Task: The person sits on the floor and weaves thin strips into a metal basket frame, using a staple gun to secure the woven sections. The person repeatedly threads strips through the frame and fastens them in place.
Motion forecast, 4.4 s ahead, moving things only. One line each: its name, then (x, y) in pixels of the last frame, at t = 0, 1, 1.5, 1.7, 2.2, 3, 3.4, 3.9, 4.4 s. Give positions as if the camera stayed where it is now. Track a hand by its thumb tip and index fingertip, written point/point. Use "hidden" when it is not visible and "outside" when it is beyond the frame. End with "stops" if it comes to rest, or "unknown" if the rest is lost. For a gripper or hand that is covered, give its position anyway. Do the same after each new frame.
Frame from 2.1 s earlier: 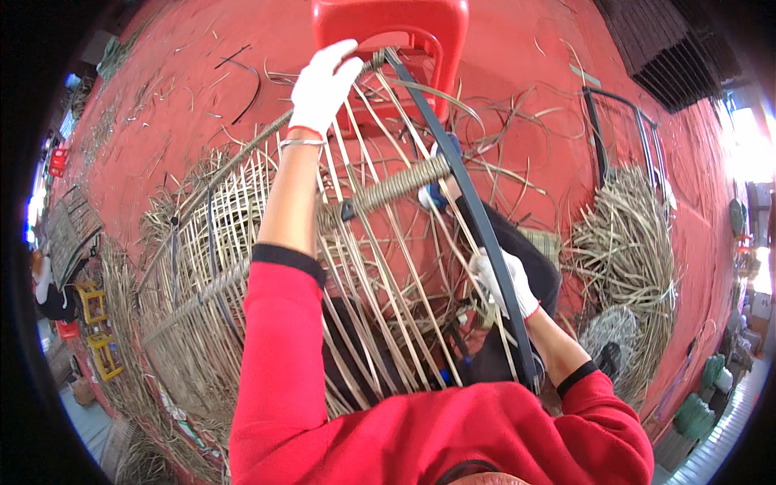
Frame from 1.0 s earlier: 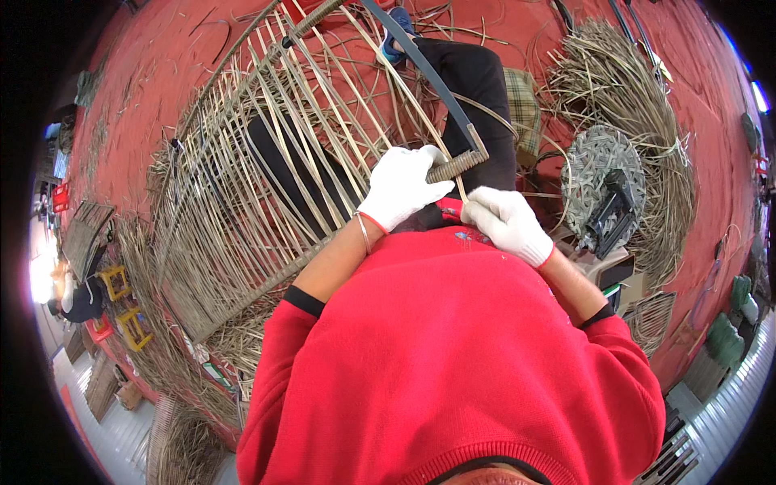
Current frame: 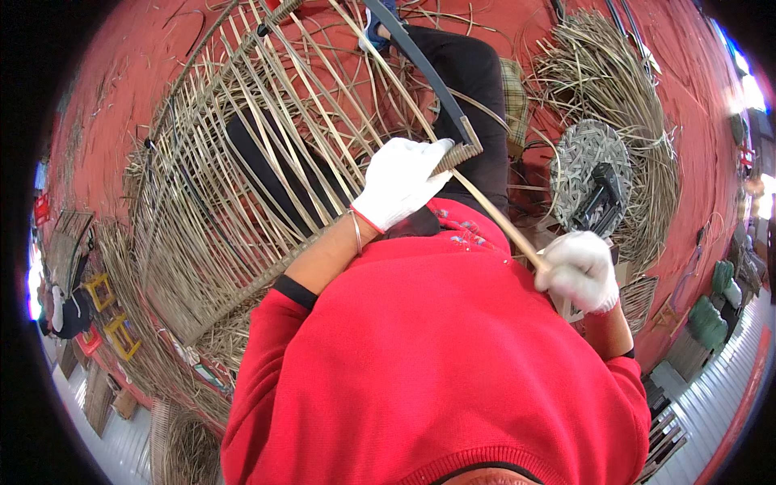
metal basket frame with woven strips: (255, 133) (242, 146) (214, 114) (221, 101) (217, 90) (227, 78) (269, 91) (260, 93) (260, 113)
thin tan weaving strip: (467, 184) (400, 115) (381, 50) (368, 36) (366, 29) (384, 57) (388, 61) (384, 51) (405, 82)
left hand: (449, 175)/(451, 145) (459, 188)/(440, 174) outside outside outside outside stops
right hand: (544, 278)/(541, 281) (460, 106)/(447, 129) outside outside outside outside (466, 116)/(469, 97) (442, 166)/(454, 153) (454, 190)/(462, 177)

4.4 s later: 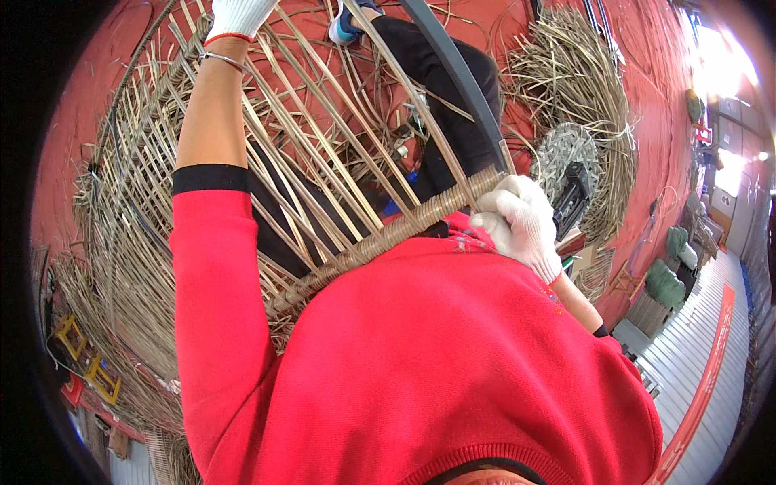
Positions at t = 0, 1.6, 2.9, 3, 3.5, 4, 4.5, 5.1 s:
metal basket frame with woven strips: (249, 145) (189, 106) (187, 96) (189, 94) (180, 99) (178, 113) (172, 123) (164, 195)
thin tan weaving strip: (418, 103) (378, 46) (375, 44) (378, 46) (375, 42) (383, 52) (384, 43) (394, 46)
right hand: (472, 224)/(481, 212) outside outside outside outside outside outside outside

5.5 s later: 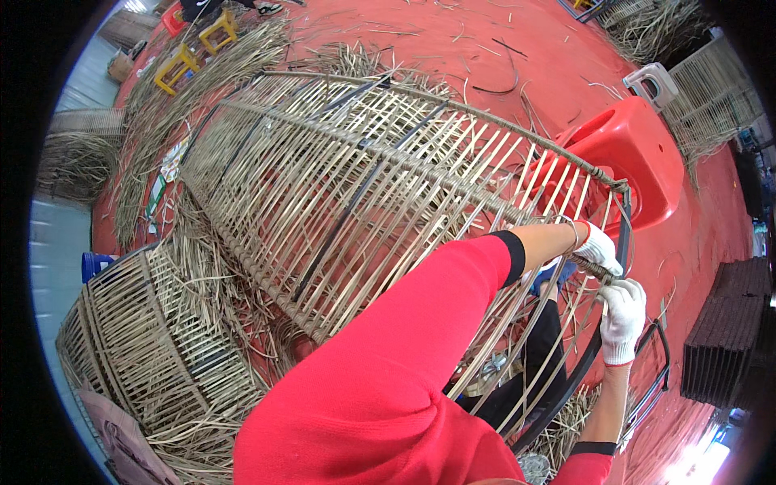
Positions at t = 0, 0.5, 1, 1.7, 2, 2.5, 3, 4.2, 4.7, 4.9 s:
metal basket frame with woven strips: (388, 188) (381, 186) (404, 197) (472, 199) (482, 205) (475, 205) (468, 205) (446, 204) stops
black pneumatic staple gun: hidden hidden hidden outside (505, 484) outside (622, 434) (655, 268) (649, 263) (644, 260)
thin tan weaving strip: (552, 352) (563, 337) (555, 365) (565, 346) (577, 354) (570, 347) (566, 338) (559, 341) (558, 344) (552, 347)
left hand: (615, 277)/(596, 277) (601, 268)/(601, 262) (613, 267)/(611, 259) (614, 237)/(600, 239) (624, 237)/(611, 238) (616, 231)/(606, 235) (616, 239)/(603, 241) (599, 240)/(603, 245) (587, 243)/(597, 247) (584, 247)/(593, 244)
right hand: (604, 298)/(605, 292) (620, 256)/(622, 255) (635, 259)/(635, 255) (487, 481)/outside (485, 479)/outside (483, 482)/outside (594, 447)/(600, 442) (644, 287)/(649, 294) (641, 292)/(647, 293) (638, 292)/(642, 294)

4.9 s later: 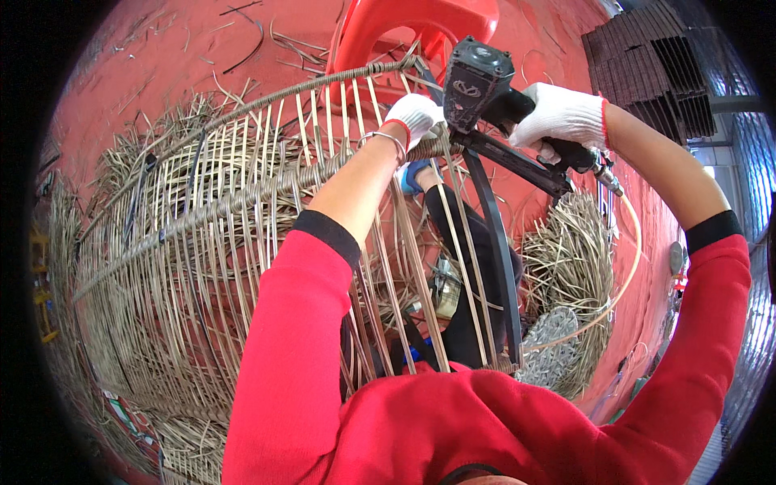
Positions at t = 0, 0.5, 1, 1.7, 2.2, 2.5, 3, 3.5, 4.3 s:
metal basket frame with woven strips: (267, 212) (255, 212) (248, 236) (316, 256) (355, 243) (329, 229) (317, 225) (303, 205) (325, 197)
black pneumatic staple gun: (497, 109) (593, 227) (542, 344) (531, 354) stops
thin tan weaving strip: (470, 249) (454, 235) stops
metal scissors: hidden hidden hidden hidden (470, 286) (468, 281) (453, 284) (459, 70) hidden
left hand: (428, 127)/(434, 117) (392, 66)/(396, 69) (374, 127)/(375, 131) (345, 121)/(347, 106) (329, 239)/(324, 215) (325, 246)/(324, 226) (344, 248)/(347, 229) (362, 81)/(360, 63) (366, 67)/(367, 54)
right hand: (516, 143)/(524, 139) (587, 243)/(587, 243) (531, 353)/(542, 354) (518, 318)/(531, 300) (457, 311)/(456, 309) (462, 288)/(465, 287) (451, 291)/(455, 291) (464, 85)/(462, 67) (399, 81)/(408, 78)

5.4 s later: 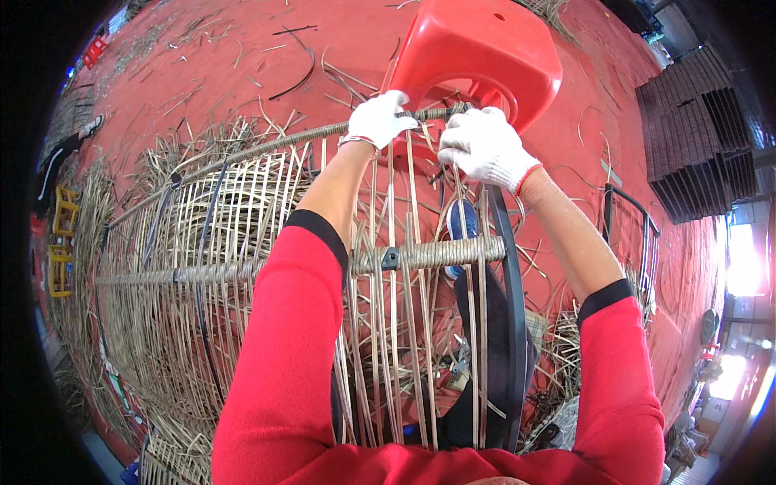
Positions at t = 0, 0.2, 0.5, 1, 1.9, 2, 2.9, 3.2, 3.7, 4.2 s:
metal basket frame with woven strips: (352, 264) (350, 266) (350, 268) (354, 268) (353, 266) (352, 267) (346, 265) (313, 266) (140, 376) (174, 405)
metal scissors: hidden hidden hidden hidden hidden hidden hidden (491, 143) hidden (448, 140)
left hand: (412, 120)/(406, 100) (406, 124)/(402, 114) (411, 125)/(414, 109) (415, 119)/(414, 110) (416, 122)/(417, 112) (416, 122)/(426, 109) (393, 130)/(367, 128) (360, 104)/(328, 109) unknown
right hand: (444, 155)/(451, 155) (446, 157)/(450, 155) (439, 159)/(445, 159) (417, 170)/(420, 173) (423, 180)/(423, 177) (420, 187)/(419, 182) (430, 167)/(439, 161) (471, 157)/(483, 117) unknown

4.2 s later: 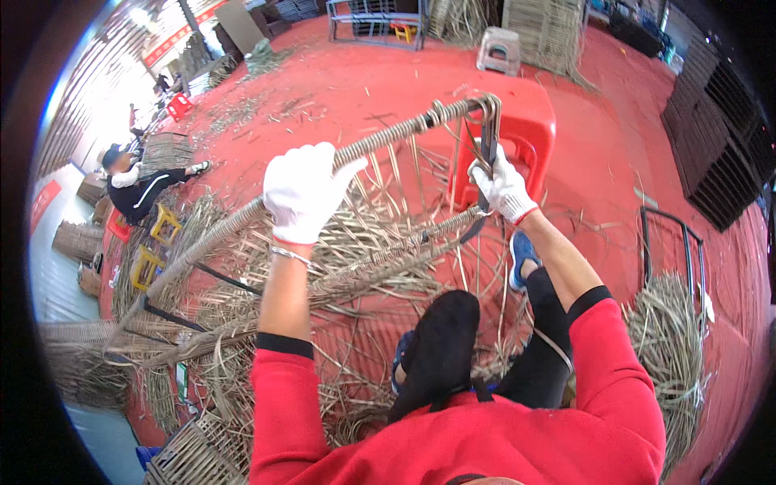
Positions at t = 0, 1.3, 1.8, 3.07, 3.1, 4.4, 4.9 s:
metal basket frame with woven strips: (321, 273) (362, 304) (349, 303) (354, 307) (353, 308) (359, 303) (363, 298)
left hand: (360, 164)/(324, 168) (479, 224)/(479, 207) (474, 225)/(481, 215) (481, 217)/(480, 201) (478, 218)/(477, 201) (491, 229)/(485, 201) (483, 225)/(485, 208)
right hand: (471, 169)/(476, 143) (492, 243)/(504, 225) (479, 230)/(496, 220) (495, 225)/(497, 213) (495, 226)/(499, 216) (494, 175)/(493, 169) (525, 207)/(530, 202)

